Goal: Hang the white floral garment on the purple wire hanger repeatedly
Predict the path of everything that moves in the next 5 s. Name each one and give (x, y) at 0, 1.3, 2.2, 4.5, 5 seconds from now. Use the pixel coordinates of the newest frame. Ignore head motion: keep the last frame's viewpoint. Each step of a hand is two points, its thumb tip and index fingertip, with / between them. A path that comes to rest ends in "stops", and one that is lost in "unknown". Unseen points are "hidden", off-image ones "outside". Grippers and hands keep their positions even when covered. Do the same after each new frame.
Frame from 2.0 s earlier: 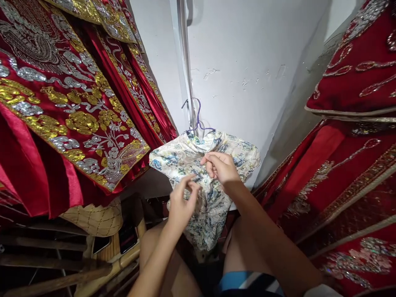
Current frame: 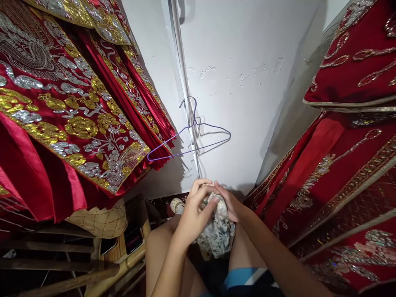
white floral garment: (218, 227) (198, 195) (210, 187) (174, 187) (188, 193)
purple wire hanger: (191, 139) (191, 139) (197, 133) hidden hidden
left hand: (214, 196)/(217, 191) (154, 164)/(159, 158) (157, 150)/(158, 149) unknown
right hand: (212, 183)/(202, 197) (226, 164)/(230, 168) (240, 147)/(243, 149) (214, 226)/(199, 226) (211, 228)/(198, 232)

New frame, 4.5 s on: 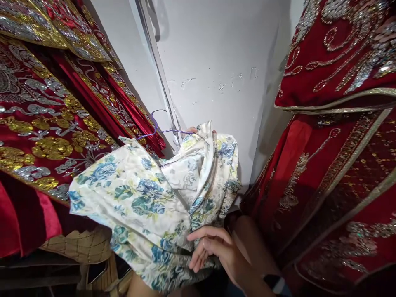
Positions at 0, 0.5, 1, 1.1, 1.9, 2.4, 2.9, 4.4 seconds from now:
white floral garment: (158, 202) (174, 206) (176, 201) (176, 200) (185, 189) (185, 193) (188, 190) (198, 191)
right hand: (200, 240)/(186, 242) (198, 243)/(186, 248) (202, 218)/(203, 219) (199, 213)/(202, 217) (194, 228)/(196, 241) (183, 171)/(183, 181) (181, 162)/(181, 172) (197, 214)/(199, 225)

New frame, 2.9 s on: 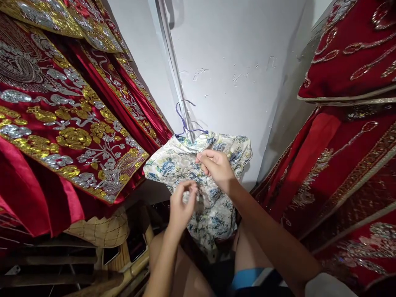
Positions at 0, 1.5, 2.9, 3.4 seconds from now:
white floral garment: (203, 181) (210, 183) (198, 200) (198, 195)
right hand: (197, 154)/(196, 164) (209, 205)/(211, 216) (202, 157)/(194, 144) (213, 154)/(222, 162)

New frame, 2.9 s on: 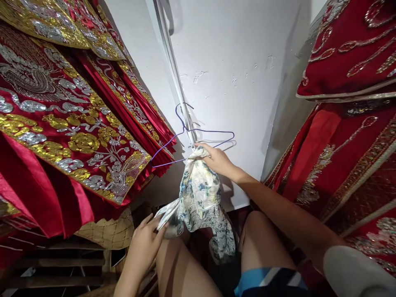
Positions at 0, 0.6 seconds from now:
left hand: (170, 224)/(170, 222) (162, 191)/(163, 182)
right hand: (205, 158)/(196, 146) (215, 155)/(224, 162)

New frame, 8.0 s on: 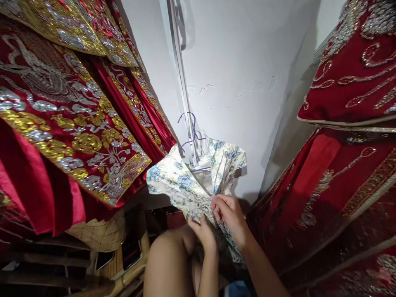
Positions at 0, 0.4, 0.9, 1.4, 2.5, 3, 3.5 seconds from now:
white floral garment: (198, 183) (199, 178) (201, 190) (214, 184) (219, 204) (220, 243) (201, 205)
right hand: (212, 194)/(213, 209) (201, 210)/(203, 225) (197, 145)/(196, 155) (207, 155)/(205, 167) (210, 213)/(217, 227) (216, 220)/(203, 216) (216, 170)/(211, 161)

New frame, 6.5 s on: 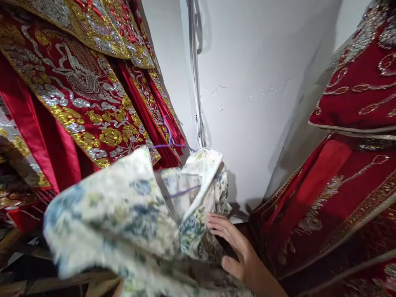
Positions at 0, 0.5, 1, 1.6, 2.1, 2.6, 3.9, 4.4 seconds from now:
white floral garment: (145, 227) (178, 205) (199, 191) (201, 191) (205, 191) (203, 192) (199, 186) (200, 183)
right hand: (224, 256)/(211, 217) (236, 231)/(228, 234) (213, 209)/(218, 223) (213, 213)/(223, 226) (221, 212)/(223, 217) (219, 216)/(224, 226) (208, 155)/(207, 160) (204, 165)/(203, 171)

